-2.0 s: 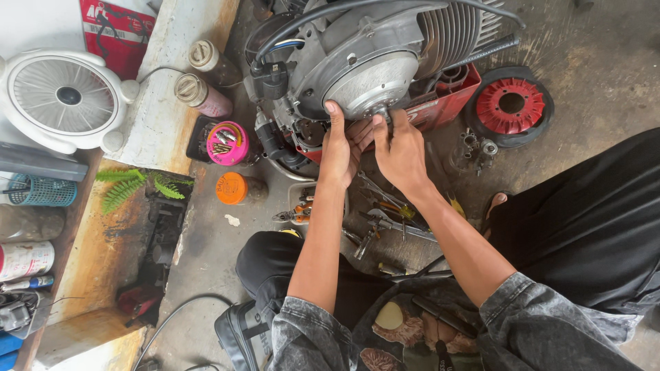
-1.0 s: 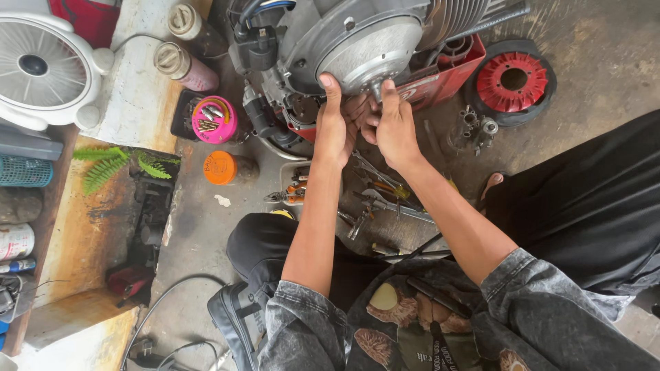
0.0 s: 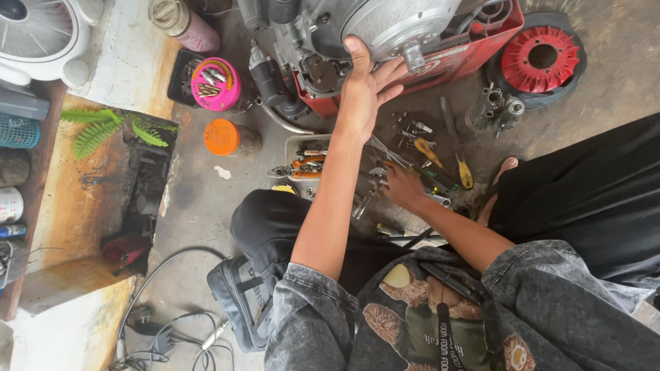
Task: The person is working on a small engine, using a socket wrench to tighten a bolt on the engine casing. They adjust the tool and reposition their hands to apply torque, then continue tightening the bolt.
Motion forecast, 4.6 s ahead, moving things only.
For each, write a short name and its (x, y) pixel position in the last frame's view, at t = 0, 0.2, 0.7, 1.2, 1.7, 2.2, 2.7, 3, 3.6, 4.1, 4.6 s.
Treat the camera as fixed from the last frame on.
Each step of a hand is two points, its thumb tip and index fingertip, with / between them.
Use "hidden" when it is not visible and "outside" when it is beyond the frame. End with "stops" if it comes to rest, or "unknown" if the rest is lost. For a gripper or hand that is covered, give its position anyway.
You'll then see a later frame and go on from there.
screwdriver with orange-yellow and black handle: (427, 150) (427, 150) (427, 150) (427, 150) (427, 150) (427, 150) (427, 150) (427, 150) (427, 150) (422, 144) (390, 129)
screwdriver with translucent yellow and black handle: (431, 179) (431, 179) hidden hidden hidden hidden hidden hidden (443, 134) (441, 153) (441, 153)
left hand: (348, 46)/(368, 49) (349, 42)/(398, 59) (394, 117)/(375, 126) (359, 126)/(354, 117) (356, 129)/(348, 125) (358, 133)/(349, 119) (342, 149)/(339, 141) (354, 145)/(347, 133) (343, 142)/(342, 134) (346, 142)/(346, 135) (319, 132)/(321, 127)
right hand: (383, 185)/(390, 178) (380, 186)/(385, 179) (386, 155)/(387, 147) (389, 139)/(391, 123) (404, 138)/(403, 124) (399, 161)/(403, 148) (403, 175)/(412, 167) (405, 177)/(417, 163) (439, 153)/(454, 142) (421, 155)/(435, 149) (382, 142)/(389, 133)

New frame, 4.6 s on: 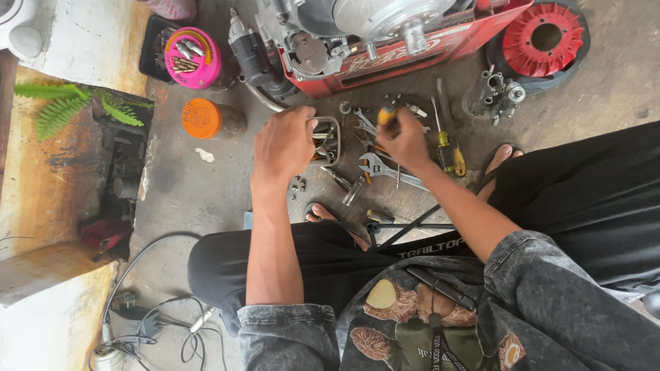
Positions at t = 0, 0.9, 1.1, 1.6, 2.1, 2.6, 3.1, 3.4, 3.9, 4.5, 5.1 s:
silver adjustable wrench: (394, 174) (394, 174) (394, 174) (394, 174) (394, 174) (394, 174) (394, 174) (394, 174) (390, 171) (386, 171) (402, 149)
screwdriver with orange-yellow and black handle: (387, 116) (335, 161) (333, 161) (334, 162) (328, 161) stops
chrome socket wrench: (353, 191) (353, 191) (353, 191) (353, 191) (347, 194) (313, 162) (313, 126) (328, 130) (331, 138) stops
left hand: (309, 120)/(311, 113) (305, 123)/(306, 114) (307, 123)/(309, 113) (315, 126)/(314, 116) (311, 123)/(310, 112) (276, 120)/(281, 111) (279, 120)/(284, 109) (284, 118)/(289, 108) (288, 118)/(291, 107) (286, 118)/(290, 107) (346, 90)/(348, 58)
right hand: (377, 128)/(385, 118) (337, 163)/(330, 150) (332, 164)/(326, 153) (331, 174)/(327, 149) (360, 195)/(350, 190) (315, 179)/(316, 161) (318, 133)/(324, 116) (331, 136)/(341, 126) (375, 181)/(374, 154) (372, 175)/(365, 148) (383, 161)/(388, 122)

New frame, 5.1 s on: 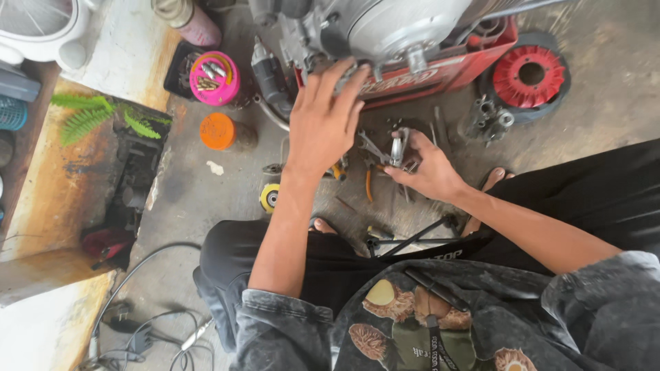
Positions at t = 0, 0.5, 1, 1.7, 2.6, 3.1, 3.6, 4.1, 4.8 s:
silver adjustable wrench: (406, 157) (503, 123) (523, 82) (529, 44) (508, 50) (501, 49) (505, 56) (505, 45) (497, 51)
left hand: (360, 98)/(365, 69) (383, 13)/(473, 10) (411, 29)/(444, 11) (403, 50)/(420, 20) (402, 40)/(426, 12) stops
right hand: (388, 168)/(394, 134) (459, 127)/(482, 72) (471, 92)/(479, 83) (463, 72)/(461, 56) (448, 83)/(455, 57) (453, 78)/(455, 61) (453, 82)/(454, 68) (456, 76)/(448, 65) (432, 88)/(449, 64)

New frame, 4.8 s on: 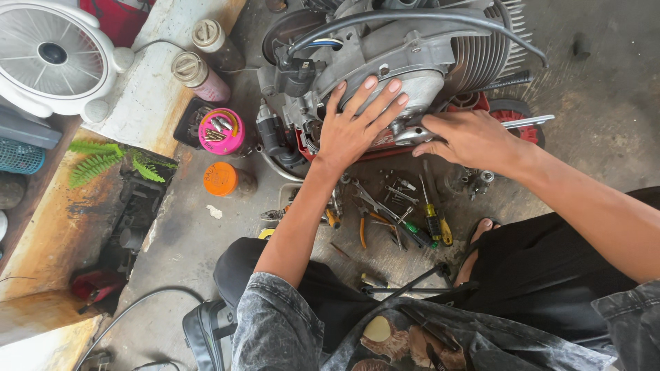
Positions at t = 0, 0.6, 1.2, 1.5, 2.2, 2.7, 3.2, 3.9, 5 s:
silver adjustable wrench: (469, 128) (469, 125) (467, 127) (453, 135) (392, 160) (432, 163) (503, 114) (484, 109) (478, 119)
right hand: (418, 153)/(432, 133) (434, 142)/(427, 126) (419, 148)/(436, 135) (413, 150)/(427, 132) (398, 151)/(374, 147) (428, 155)/(423, 156) (450, 140)/(459, 131) (423, 143)/(418, 131) (416, 146)/(444, 135)

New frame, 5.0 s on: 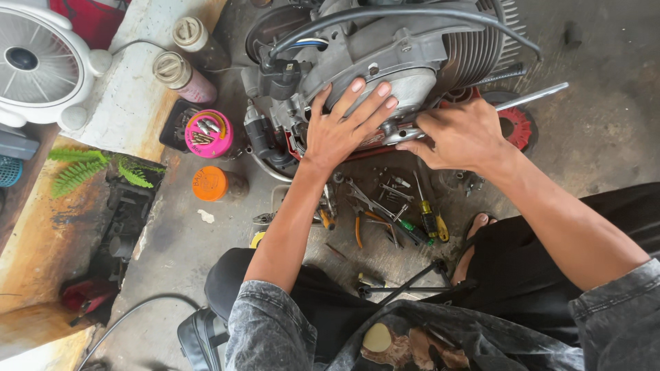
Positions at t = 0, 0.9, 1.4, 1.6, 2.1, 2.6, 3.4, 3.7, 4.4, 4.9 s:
silver adjustable wrench: (469, 115) (434, 127) (408, 144) (403, 147) (409, 152) (425, 151) (456, 126) (459, 126) (461, 123) (462, 120)
left hand: (378, 121)/(398, 100) (381, 122)/(395, 101) (382, 118)/(395, 102) (384, 117)/(396, 97) (386, 102)/(426, 93) (386, 111)/(421, 100) (370, 122)/(381, 101) (391, 105)/(432, 94) (382, 110)/(415, 93) (382, 110)/(414, 93)
right hand: (406, 145)/(435, 133) (392, 147)/(402, 131) (393, 150)/(391, 145) (394, 148)/(391, 154) (396, 149)/(394, 162) (400, 155)/(406, 152) (412, 146)/(423, 124) (412, 147)/(424, 126) (409, 149)/(423, 131) (417, 145)/(420, 128)

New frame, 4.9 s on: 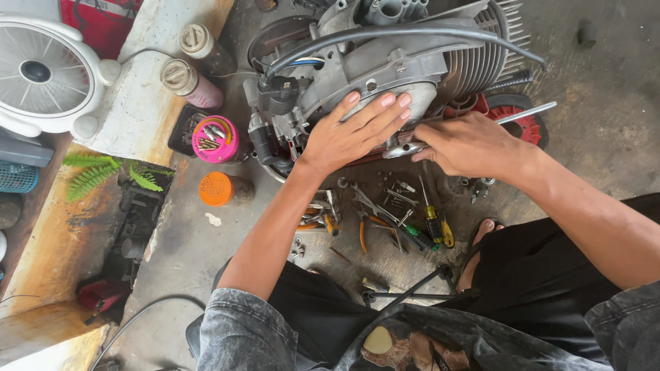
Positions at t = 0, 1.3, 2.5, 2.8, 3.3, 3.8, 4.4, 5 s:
silver adjustable wrench: (464, 131) (442, 162) (475, 128) (449, 125) (499, 184) (503, 203) (401, 275) (379, 259)
left hand: (381, 124)/(412, 108) (380, 127)/(403, 111) (388, 124)/(420, 107) (389, 123)/(418, 105) (393, 127)/(416, 113) (382, 133)/(416, 115) (356, 174)/(372, 155) (310, 184)/(319, 176)
right hand: (418, 156)/(422, 139) (396, 156)/(399, 146) (404, 156)/(431, 143) (405, 160)/(419, 145) (405, 160)/(421, 140) (418, 162)/(428, 143) (393, 248)/(380, 248) (377, 255)/(374, 243)

